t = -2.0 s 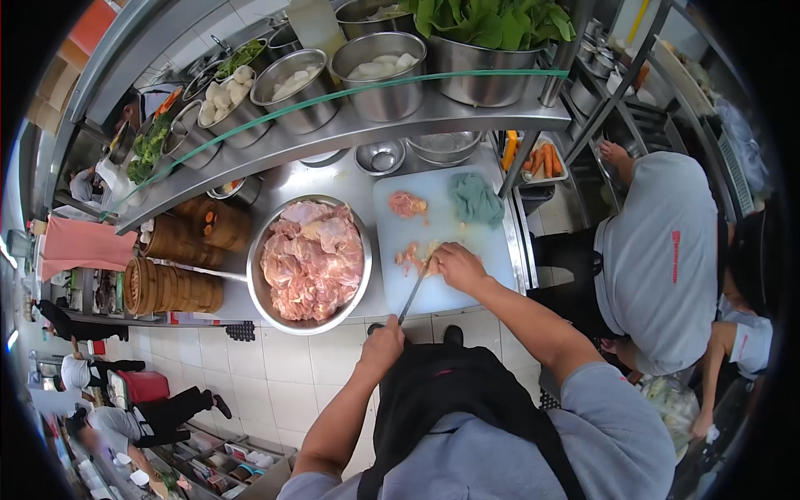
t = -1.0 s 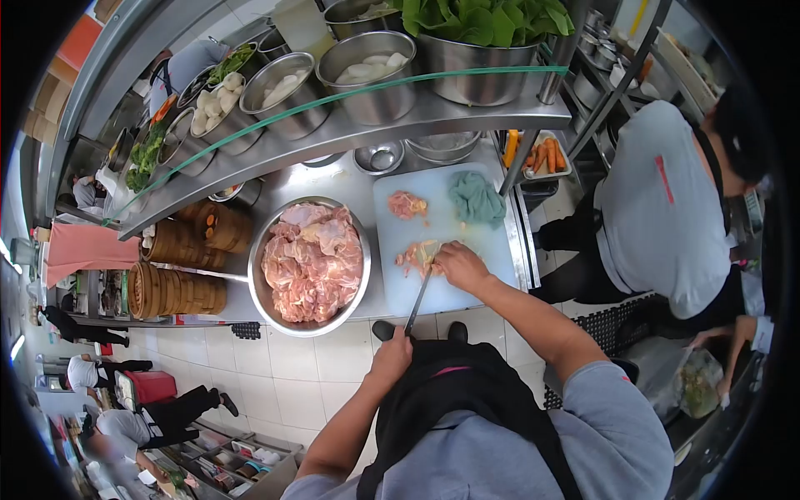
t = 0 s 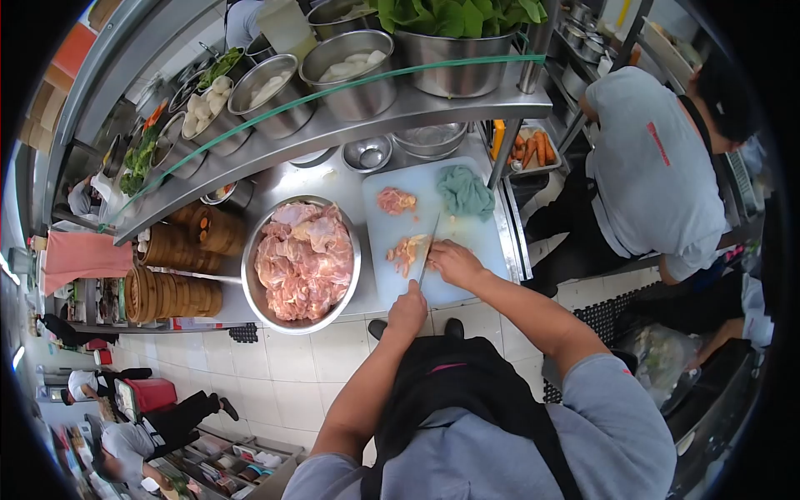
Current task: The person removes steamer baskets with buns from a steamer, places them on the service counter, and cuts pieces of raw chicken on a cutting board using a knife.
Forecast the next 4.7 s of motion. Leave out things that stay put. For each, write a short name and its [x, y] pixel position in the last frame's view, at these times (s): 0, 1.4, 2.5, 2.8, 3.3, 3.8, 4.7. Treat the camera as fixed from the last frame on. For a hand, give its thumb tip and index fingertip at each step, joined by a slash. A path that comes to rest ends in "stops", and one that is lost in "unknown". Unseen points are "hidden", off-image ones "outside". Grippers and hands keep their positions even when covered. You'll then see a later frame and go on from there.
kitchen knife: [426, 259] [405, 284] [433, 270] [426, 285] [427, 289] [422, 295] [419, 285]
left hand: [420, 293]/[413, 289] [401, 319]/[394, 318] [423, 307]/[415, 301] [417, 318]/[409, 315] [415, 320]/[408, 318] [408, 329]/[400, 325] [407, 318]/[400, 314]
right hand: [435, 262]/[431, 257] [443, 260]/[442, 253] [447, 263]/[444, 250] [446, 265]/[445, 250] [447, 259]/[446, 253] [449, 260]/[449, 254] [455, 261]/[455, 255]

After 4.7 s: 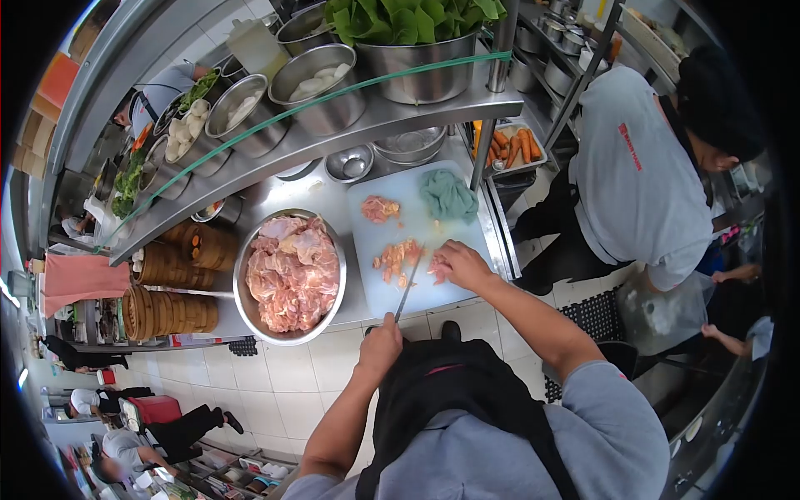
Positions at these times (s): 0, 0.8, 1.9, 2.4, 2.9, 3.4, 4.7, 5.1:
kitchen knife: [406, 291] [424, 295] [439, 277] [417, 290] [411, 282] [410, 293] [411, 291] [417, 294]
left hand: [396, 324]/[388, 320] [411, 327]/[403, 322] [426, 309]/[419, 305] [404, 325]/[395, 321] [401, 318]/[393, 316] [402, 328]/[393, 325] [400, 326]/[391, 323] [405, 326]/[398, 322]
right hand: [440, 265]/[440, 259] [448, 267]/[447, 261] [450, 267]/[450, 261] [454, 262]/[458, 258] [434, 264]/[438, 254] [434, 265]/[436, 261] [439, 260]/[441, 253] [438, 263]/[438, 258]

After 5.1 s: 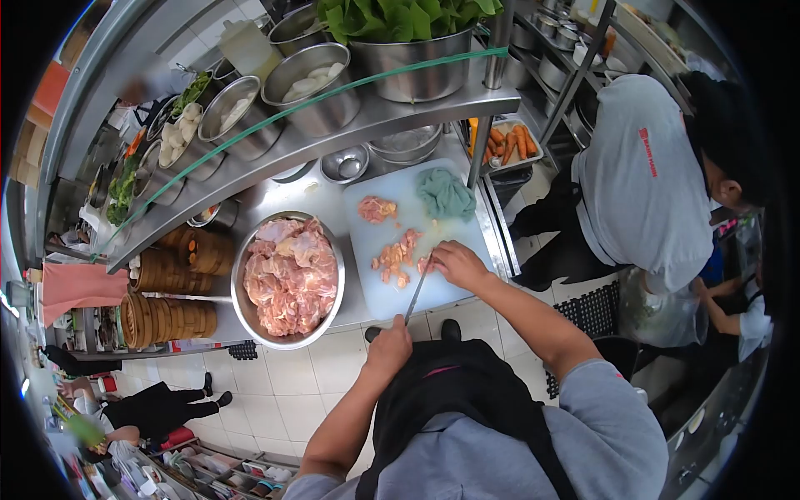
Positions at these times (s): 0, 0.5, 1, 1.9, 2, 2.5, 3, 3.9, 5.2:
kitchen knife: [416, 294] [417, 294] [389, 298] [380, 264] [398, 270] [395, 283] [398, 293] [288, 321] [263, 316]
raw chicken pieces: [399, 256] [399, 256] [396, 258] [408, 257] [412, 258] [417, 261] [420, 268] hidden hidden
left hand: [405, 326]/[398, 323] [409, 324]/[402, 322] [383, 332]/[375, 330] [376, 295]/[370, 293] [385, 300]/[380, 298] [376, 310]/[374, 307] [394, 327]/[387, 324] [298, 365]/[296, 365] [269, 350]/[269, 352]
right hand: [437, 263]/[436, 258] [436, 262]/[434, 257] [431, 268]/[428, 261] [444, 241]/[437, 238] [449, 236]/[441, 231] [445, 228]/[442, 222] [417, 279]/[420, 245] [342, 254]/[341, 250] [383, 274]/[381, 271]

